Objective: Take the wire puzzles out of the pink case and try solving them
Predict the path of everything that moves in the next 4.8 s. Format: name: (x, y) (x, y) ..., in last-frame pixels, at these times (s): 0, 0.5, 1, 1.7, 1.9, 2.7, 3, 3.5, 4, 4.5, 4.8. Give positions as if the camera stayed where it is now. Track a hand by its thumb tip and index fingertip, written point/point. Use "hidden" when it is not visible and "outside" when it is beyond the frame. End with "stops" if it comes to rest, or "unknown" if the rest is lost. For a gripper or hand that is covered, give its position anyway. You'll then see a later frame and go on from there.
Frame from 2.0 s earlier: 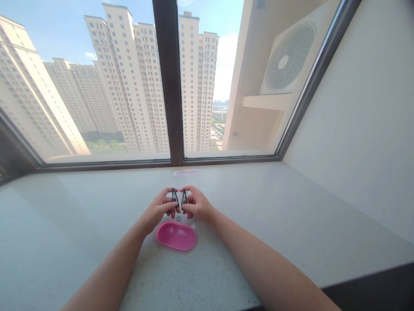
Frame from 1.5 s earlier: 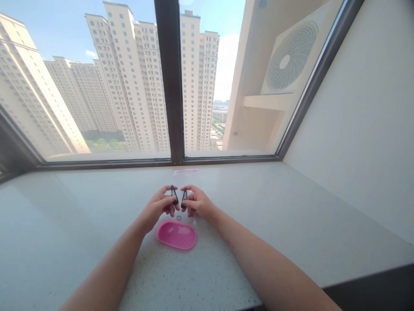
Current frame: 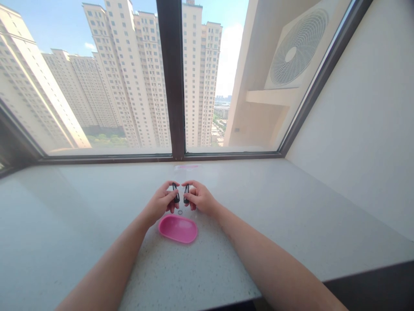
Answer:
left hand: (180, 190)/(180, 187) (179, 190)/(180, 187) (179, 188)/(179, 188) (179, 187)/(179, 192) (181, 190)/(181, 190) (182, 193)/(180, 192) (183, 197)/(181, 194) (184, 197)/(181, 194) (184, 197)/(182, 194) (180, 193)/(182, 193) (182, 197)/(184, 190)
right hand: (184, 195)/(182, 186) (185, 194)/(183, 186) (187, 191)/(184, 185) (186, 192)/(182, 190) (187, 190)/(182, 188) (185, 194)/(185, 194) (184, 196)/(184, 198) (184, 197)/(189, 201) (184, 196)/(187, 201) (186, 192)/(187, 196) (187, 194)/(187, 195)

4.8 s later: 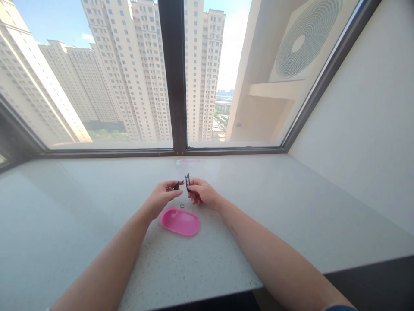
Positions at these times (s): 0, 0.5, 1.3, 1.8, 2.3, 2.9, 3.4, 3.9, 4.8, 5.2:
black snap hair clip: (188, 182) (187, 183) (185, 190) (186, 185) (188, 184) (189, 189) stops
left hand: (183, 191)/(185, 184) (183, 184)/(185, 190) (186, 190)/(183, 192) (185, 189)/(182, 189) (183, 186)/(180, 186) (184, 189)/(183, 186) (184, 193)/(185, 187) (186, 187)/(185, 186) (178, 180)/(177, 182) (178, 178)/(176, 181)

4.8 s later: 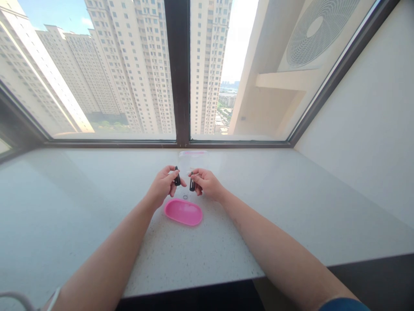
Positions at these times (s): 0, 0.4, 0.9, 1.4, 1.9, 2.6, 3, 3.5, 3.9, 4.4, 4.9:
black snap hair clip: (177, 176) (177, 175) (179, 179) (179, 183) (180, 183) (180, 184) (181, 182) (182, 180) (180, 179) (180, 180) (181, 173)
black snap hair clip: (192, 182) (191, 183) (191, 183) (192, 183) (192, 185) (192, 186) (191, 185) (192, 183) (191, 183) (194, 181) (199, 176)
left hand: (181, 171)/(180, 174) (181, 170)/(179, 172) (183, 175)/(184, 176) (185, 177)/(186, 178) (187, 177)/(185, 179) (187, 179)/(186, 181) (187, 177)/(184, 178) (186, 179)/(185, 176) (188, 179)/(185, 176) (186, 177)/(183, 177) (182, 173)/(186, 173)
right hand: (191, 176)/(189, 177) (190, 176)/(193, 178) (190, 177)/(192, 178) (190, 179)/(191, 179) (189, 181)/(190, 181) (189, 181)/(190, 181) (188, 180)/(189, 180) (189, 183)/(187, 177) (188, 187)/(187, 177) (190, 183)/(189, 179) (198, 171)/(194, 178)

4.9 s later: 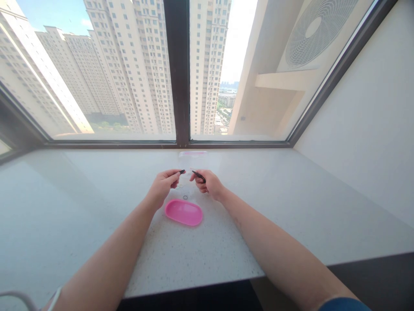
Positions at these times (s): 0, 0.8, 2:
black snap hair clip: (199, 176) (190, 177) (191, 177)
right hand: (198, 171)/(194, 178) (189, 181)/(187, 180) (189, 177)/(191, 177)

